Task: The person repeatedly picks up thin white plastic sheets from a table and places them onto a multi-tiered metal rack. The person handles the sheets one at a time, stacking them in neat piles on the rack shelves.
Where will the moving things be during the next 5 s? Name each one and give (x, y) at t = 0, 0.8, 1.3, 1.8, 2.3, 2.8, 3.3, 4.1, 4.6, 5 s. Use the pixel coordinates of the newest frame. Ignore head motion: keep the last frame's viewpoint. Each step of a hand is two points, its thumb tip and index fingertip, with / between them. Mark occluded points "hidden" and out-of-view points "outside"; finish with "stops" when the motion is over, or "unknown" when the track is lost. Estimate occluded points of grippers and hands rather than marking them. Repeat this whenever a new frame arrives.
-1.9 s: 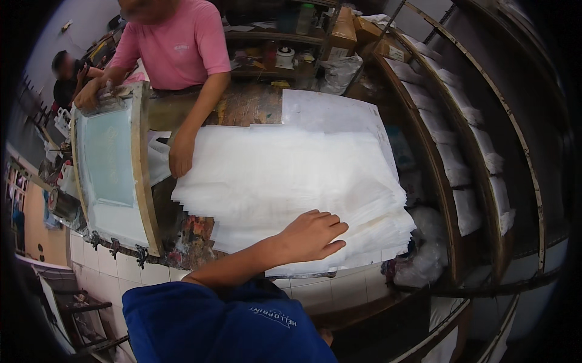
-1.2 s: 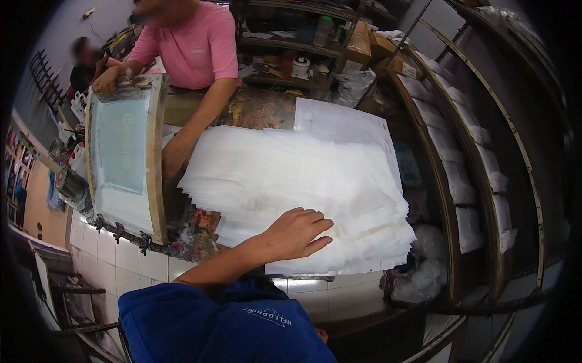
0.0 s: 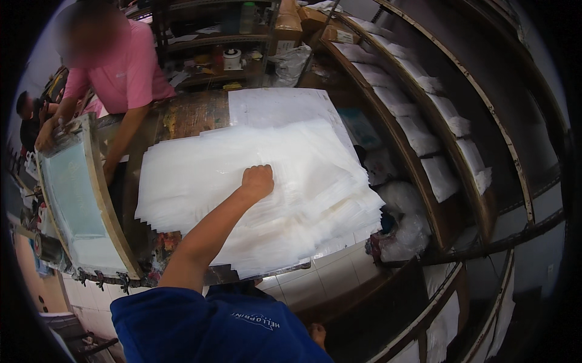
thin white printed plastic sheet: (227, 174) (285, 231) (318, 277) (335, 289) (337, 296) (396, 322) hidden hidden hidden hidden
left hand: (269, 180)/(264, 175) (295, 277)/(307, 269) (321, 273)/(332, 279) (325, 254)/(339, 261) (330, 253)/(347, 265) (343, 279)/(353, 293) (303, 318)/(302, 327) (289, 330)/(288, 337) (306, 322)/(309, 328) (293, 278)/(299, 281)
right hand: (312, 324)/(311, 325) (313, 273)/(315, 260) (357, 302)/(359, 299) (358, 328)/(357, 327) (364, 334)/(362, 332) (427, 332)/(427, 321) unknown

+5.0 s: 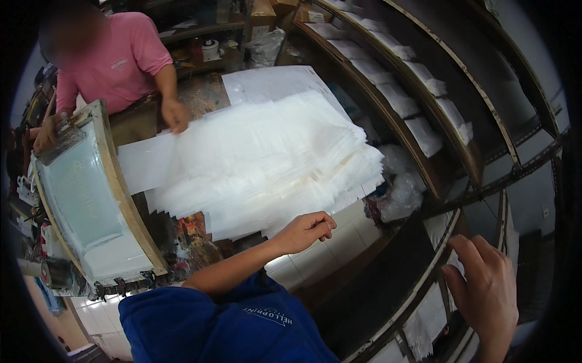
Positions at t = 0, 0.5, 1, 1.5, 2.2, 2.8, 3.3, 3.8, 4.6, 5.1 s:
thin white printed plastic sheet: (150, 162) (150, 162) (271, 136) (313, 182) (431, 317) hidden outside stops
left hand: (329, 224)/(332, 228) (292, 134)/(287, 128) (274, 118)/(275, 116) (299, 100)/(305, 94) (381, 310)/(393, 322) (372, 324)/(381, 327) (364, 328)/(371, 331) (360, 326)/(370, 326) (310, 228)/(313, 223) (279, 147)/(274, 139)
right hand: (452, 274)/(459, 249) (394, 253)/(397, 243) (351, 297)/(352, 294) (366, 270)/(368, 265) (426, 329)/(428, 323) unknown

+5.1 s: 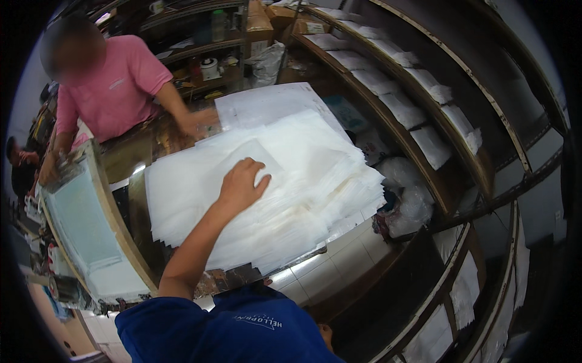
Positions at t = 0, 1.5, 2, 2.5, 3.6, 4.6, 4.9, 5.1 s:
thin white printed plastic sheet: (235, 162) outside hidden hidden hidden hidden hidden hidden
left hand: (268, 179)/(263, 170) outside (311, 341)/(317, 335) outside/(292, 359) (320, 340)/(327, 332) (295, 206)/(293, 195) (291, 157)/(289, 149) (284, 150)/(284, 147)
right hand: (320, 324)/(319, 326) outside unknown

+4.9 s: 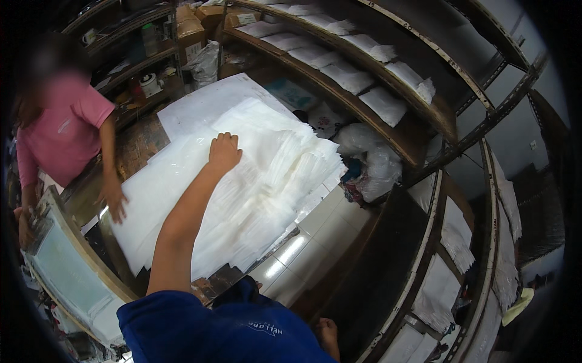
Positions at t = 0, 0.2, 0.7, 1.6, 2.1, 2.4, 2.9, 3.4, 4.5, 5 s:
thin white printed plastic sheet: (193, 159) (195, 160) (213, 162) (405, 355) hidden hidden hidden hidden hidden hidden
left hand: (238, 150)/(234, 142) (231, 145)/(231, 142) (234, 143)/(227, 139) outside outside outside outside/(321, 361) (327, 347)/(331, 342) (276, 247)/(276, 237) (234, 193)/(225, 180)
right hand: (321, 320)/(320, 320) (329, 321)/(327, 323) (312, 324)/(310, 324) outside unknown

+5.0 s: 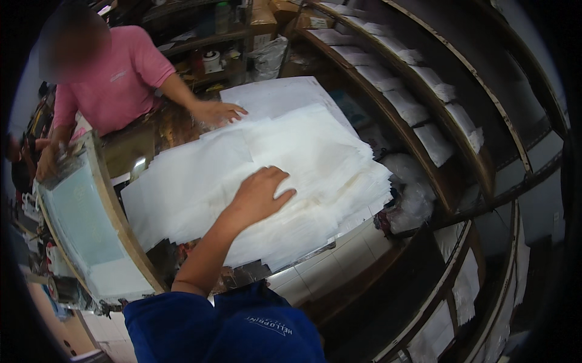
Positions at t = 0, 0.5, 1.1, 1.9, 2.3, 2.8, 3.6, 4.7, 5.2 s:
thin white printed plastic sheet: (216, 159) (227, 150) (248, 185) (319, 323) outside outside hidden hidden hidden
left hand: (291, 193)/(285, 178) (266, 148)/(263, 143) (290, 187)/(291, 180) (319, 321)/(329, 314) (315, 337)/(329, 343) (297, 333)/(305, 335) (228, 311)/(226, 313) (272, 329)/(274, 326) (281, 161)/(279, 155)
right hand: (313, 329)/(311, 331) (312, 332)/(311, 333) (322, 297)/(326, 289) (337, 356)/(336, 353) outside outside unknown

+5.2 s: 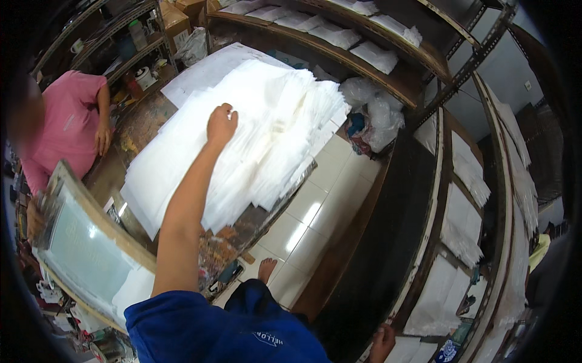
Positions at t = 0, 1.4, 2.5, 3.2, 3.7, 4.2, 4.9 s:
thin white printed plastic sheet: (191, 132) (351, 335) hidden hidden hidden hidden hidden
left hand: (234, 113)/(230, 110) outside (258, 296)/(255, 295) (261, 299)/(260, 297) (268, 289)/(265, 287) (296, 257)/(297, 256) (306, 228)/(304, 219)
right hand: (383, 329)/(383, 324) outside outside outside/(333, 361) (320, 338)/(318, 332) (327, 301)/(325, 296) (317, 262)/(316, 259)

